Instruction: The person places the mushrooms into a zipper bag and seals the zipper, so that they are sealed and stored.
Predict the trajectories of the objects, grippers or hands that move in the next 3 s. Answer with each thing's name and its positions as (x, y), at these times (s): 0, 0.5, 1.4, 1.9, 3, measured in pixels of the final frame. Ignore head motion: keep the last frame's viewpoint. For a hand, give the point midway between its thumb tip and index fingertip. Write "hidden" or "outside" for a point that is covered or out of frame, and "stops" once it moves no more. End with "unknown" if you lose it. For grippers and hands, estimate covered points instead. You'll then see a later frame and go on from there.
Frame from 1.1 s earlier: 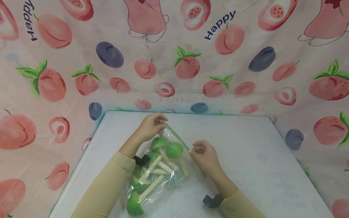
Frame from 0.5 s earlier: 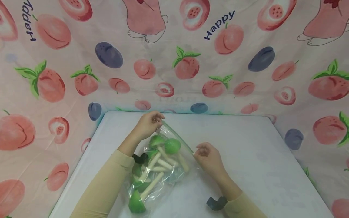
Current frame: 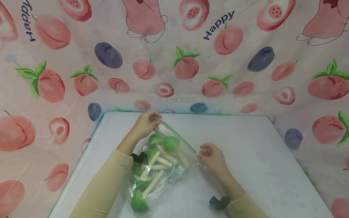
clear zipper bag of green mushrooms: (159, 166) (161, 165) (165, 164) (169, 165) (174, 167)
left hand: (162, 120) (160, 120) (158, 121) (159, 123) (156, 130)
right hand: (200, 151) (204, 149) (209, 138) (210, 132) (205, 131)

